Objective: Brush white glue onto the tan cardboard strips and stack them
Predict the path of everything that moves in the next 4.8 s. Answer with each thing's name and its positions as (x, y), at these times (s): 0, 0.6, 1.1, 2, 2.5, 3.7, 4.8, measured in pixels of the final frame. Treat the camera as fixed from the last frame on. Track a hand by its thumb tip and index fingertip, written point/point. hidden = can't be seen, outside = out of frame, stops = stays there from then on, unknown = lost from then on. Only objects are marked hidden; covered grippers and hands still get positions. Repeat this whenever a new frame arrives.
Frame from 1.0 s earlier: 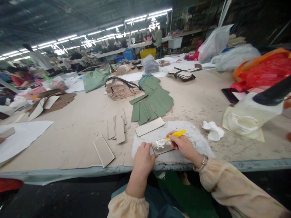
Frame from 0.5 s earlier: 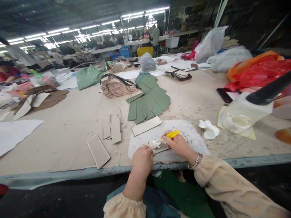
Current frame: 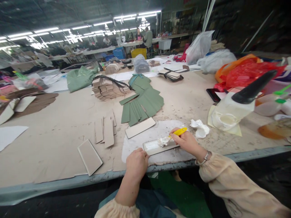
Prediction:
yellow-handled glue brush: (176, 134) (192, 131) (164, 140) (195, 135) (199, 132) (194, 126) (190, 130)
tan cardboard strip: (109, 133) (109, 133) (109, 133) (109, 133) (109, 133) (108, 129) (163, 141)
left hand: (147, 155)/(146, 160) (147, 155)/(146, 160) (147, 156)/(146, 159) (146, 156)/(145, 159) (147, 157)/(145, 159) (112, 141)/(107, 138) (143, 137)/(147, 143)
right hand: (171, 134)/(171, 137) (187, 131)/(186, 133) (160, 142)/(158, 142) (193, 136)/(190, 136) (193, 132)/(191, 132) (190, 126)/(185, 123) (183, 132)/(184, 133)

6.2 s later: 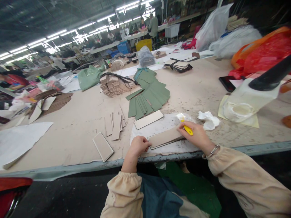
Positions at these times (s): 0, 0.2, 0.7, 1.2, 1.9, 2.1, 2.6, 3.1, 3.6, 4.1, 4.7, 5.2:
yellow-handled glue brush: (186, 126) (185, 127) (185, 127) (185, 127) (184, 127) (184, 129) (184, 128) (183, 128) (183, 129) (184, 128) (170, 139) (179, 138)
off-white dark-edged strip: (167, 142) (167, 142) (166, 139) (165, 139) (164, 138) (164, 139) (165, 138) (164, 138) stops
right hand: (180, 129)/(180, 130) (180, 130)/(180, 131) (181, 130)/(180, 131) (181, 130)/(179, 131) (181, 130)/(179, 131) (181, 131)/(179, 131) (181, 130)/(179, 130) (180, 130)/(179, 130) (179, 130)/(179, 131) (179, 131)/(181, 131) (166, 147)/(167, 141) (176, 144)/(176, 140)

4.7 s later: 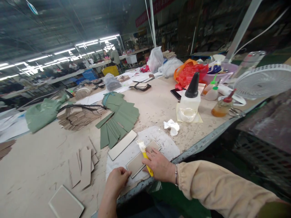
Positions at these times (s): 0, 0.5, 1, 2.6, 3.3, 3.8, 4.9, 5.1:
yellow-handled glue brush: (146, 160) (155, 155) (154, 153) (165, 131) (166, 126) (168, 124) (169, 123) (167, 127)
off-white dark-edged strip: (140, 161) (140, 162) (140, 161) (143, 152) (86, 170) (51, 211) stops
tan cardboard strip: (140, 160) (140, 161) (140, 160) (143, 151) (86, 169) (51, 211) stops
off-white dark-edged strip: (122, 145) (122, 145) (122, 145) (122, 145) (122, 145) (122, 145) (135, 150) (148, 156)
left hand: (129, 171)/(127, 179) (128, 173)/(126, 176) (131, 171)/(129, 166) (127, 159)/(132, 159) (69, 191)/(72, 186) (48, 217)/outside (125, 163)/(126, 160) (135, 167)/(133, 160)
right hand: (144, 171)/(145, 163) (153, 162)/(153, 158) (153, 161)/(152, 157) (157, 135)/(160, 133) (160, 130)/(162, 127) (164, 126)/(164, 124) (170, 120)/(167, 123) (166, 123)/(165, 126)

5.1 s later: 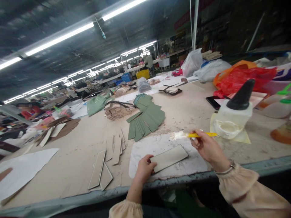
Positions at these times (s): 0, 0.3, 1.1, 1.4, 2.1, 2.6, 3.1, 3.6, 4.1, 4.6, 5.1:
yellow-handled glue brush: (196, 135) (184, 144) (170, 154) (171, 157) (192, 147) (172, 157) (193, 147) (196, 146) (196, 150) (197, 147) (175, 155)
off-white dark-edged strip: (169, 158) (168, 159) (166, 163) (166, 165) (171, 158) (165, 160) (171, 157) (170, 158) (170, 158) (170, 157) (166, 162)
left hand: (154, 163)/(154, 157) (152, 167)/(153, 164) (155, 168)/(158, 171) (155, 171)/(158, 174) stops
right hand: (196, 131)/(194, 133) (181, 141)/(178, 143) (166, 153)/(166, 155) (169, 158)/(168, 161) (187, 147)/(188, 150) (168, 159)/(168, 160) (190, 147)/(190, 150) (192, 147)/(190, 148) (190, 150)/(189, 151) (190, 146)/(190, 148) (171, 154)/(170, 157)

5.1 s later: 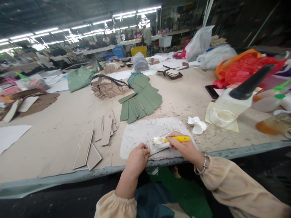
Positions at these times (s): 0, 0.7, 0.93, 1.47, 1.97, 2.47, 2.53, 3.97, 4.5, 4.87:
yellow-handled glue brush: (173, 139) (171, 142) (173, 141) (189, 131) (182, 135) (191, 130) (196, 127) (191, 126) (189, 126) (186, 128)
off-white dark-edged strip: (161, 145) (160, 144) (161, 143) (165, 141) (163, 144) (164, 142) (164, 141) (167, 146) stops
tan cardboard strip: (107, 131) (107, 131) (107, 131) (107, 131) (107, 131) (107, 131) (107, 131) (160, 139) (165, 140) (164, 141)
left hand: (149, 154)/(150, 157) (149, 154)/(150, 156) (149, 154)/(150, 156) (149, 154)/(150, 157) (149, 154)/(150, 157) (149, 156)/(150, 157) (149, 155)/(150, 156) (146, 139)/(146, 143) (144, 150)/(146, 150) (146, 151)/(148, 153)
right hand: (169, 138)/(167, 141) (168, 142)/(166, 145) (170, 141)/(170, 144) (185, 132)/(184, 134) (178, 134)/(176, 137) (188, 129)/(188, 130) (190, 127)/(190, 127) (183, 129)/(186, 126) (182, 130)/(185, 129) (179, 131)/(182, 130)

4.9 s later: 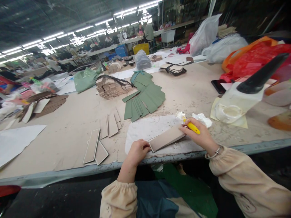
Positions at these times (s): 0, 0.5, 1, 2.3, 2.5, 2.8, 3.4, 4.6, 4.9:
yellow-handled glue brush: (190, 124) (188, 124) (188, 124) (187, 125) (187, 125) (186, 125) (185, 124) stops
off-white dark-edged strip: (168, 144) (168, 142) (168, 141) (168, 140) (167, 140) (167, 140) stops

